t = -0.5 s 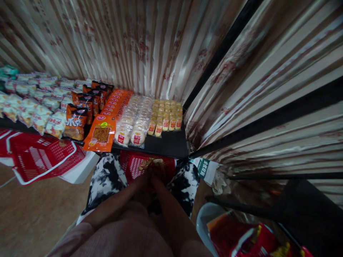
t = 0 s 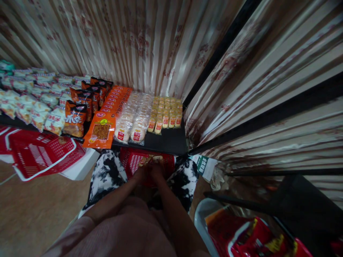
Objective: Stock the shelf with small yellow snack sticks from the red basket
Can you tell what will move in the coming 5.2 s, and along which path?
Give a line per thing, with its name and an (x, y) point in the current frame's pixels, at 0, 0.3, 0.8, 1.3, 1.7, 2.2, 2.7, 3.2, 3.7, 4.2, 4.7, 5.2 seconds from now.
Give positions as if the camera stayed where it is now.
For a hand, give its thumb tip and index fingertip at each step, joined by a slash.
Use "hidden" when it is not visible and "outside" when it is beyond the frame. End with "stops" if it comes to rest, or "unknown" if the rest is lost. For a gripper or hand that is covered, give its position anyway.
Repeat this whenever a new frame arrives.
small yellow snack stick with red label: hidden (147, 164) (146, 163) (148, 163) (150, 163) (154, 164) (158, 158) (163, 150) (167, 143) (170, 137) (169, 129) (166, 127)

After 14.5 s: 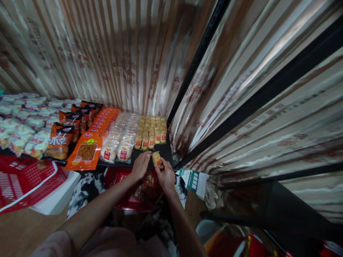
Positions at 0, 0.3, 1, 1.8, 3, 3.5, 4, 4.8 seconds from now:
small yellow snack stick with red label: (156, 159) (161, 149) (158, 142) stops
small yellow snack stick with red label: hidden hidden hidden hidden hidden hidden (135, 190) (128, 188)
left hand: (148, 155)/(152, 153) (151, 158)/(155, 148) (153, 157)/(154, 147) (152, 157)/(153, 148) (133, 196)/(139, 188) (132, 198)/(139, 188) (133, 193)/(134, 193) (129, 186)/(127, 185)
right hand: (157, 164)/(160, 158) (161, 153)/(164, 149) (158, 145)/(160, 142) (160, 149)/(160, 144) unknown

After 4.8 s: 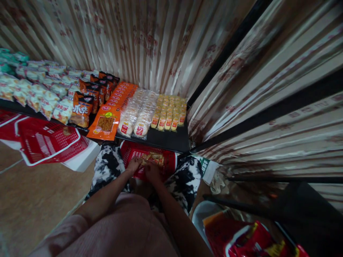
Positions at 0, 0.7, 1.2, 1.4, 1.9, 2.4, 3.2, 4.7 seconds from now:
small yellow snack stick with red label: (142, 162) (149, 159) (156, 157) (158, 158) (162, 156) (163, 158) (174, 156) (178, 142)
left hand: (142, 161)/(141, 160) (147, 161)/(146, 157) (154, 156)/(153, 151) (156, 155)/(154, 149) (161, 154)/(161, 152) (164, 156)/(164, 153) (173, 154)/(174, 148) (175, 150)/(175, 144)
right hand: (148, 166)/(144, 165) (156, 162)/(155, 159) (159, 162)/(160, 160) (160, 163)/(161, 160) (162, 163)/(165, 161) (165, 164)/(166, 163) (178, 164)/(181, 159) (176, 146)/(182, 141)

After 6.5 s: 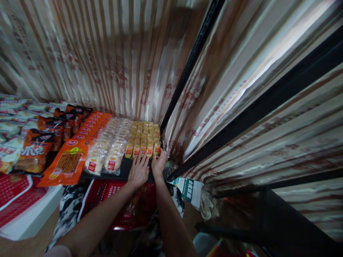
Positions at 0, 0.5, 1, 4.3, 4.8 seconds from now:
left hand: (148, 167)/(150, 158) (148, 168)/(150, 158) (147, 168)/(149, 159) (129, 195)/(130, 198) (127, 195)/(125, 194)

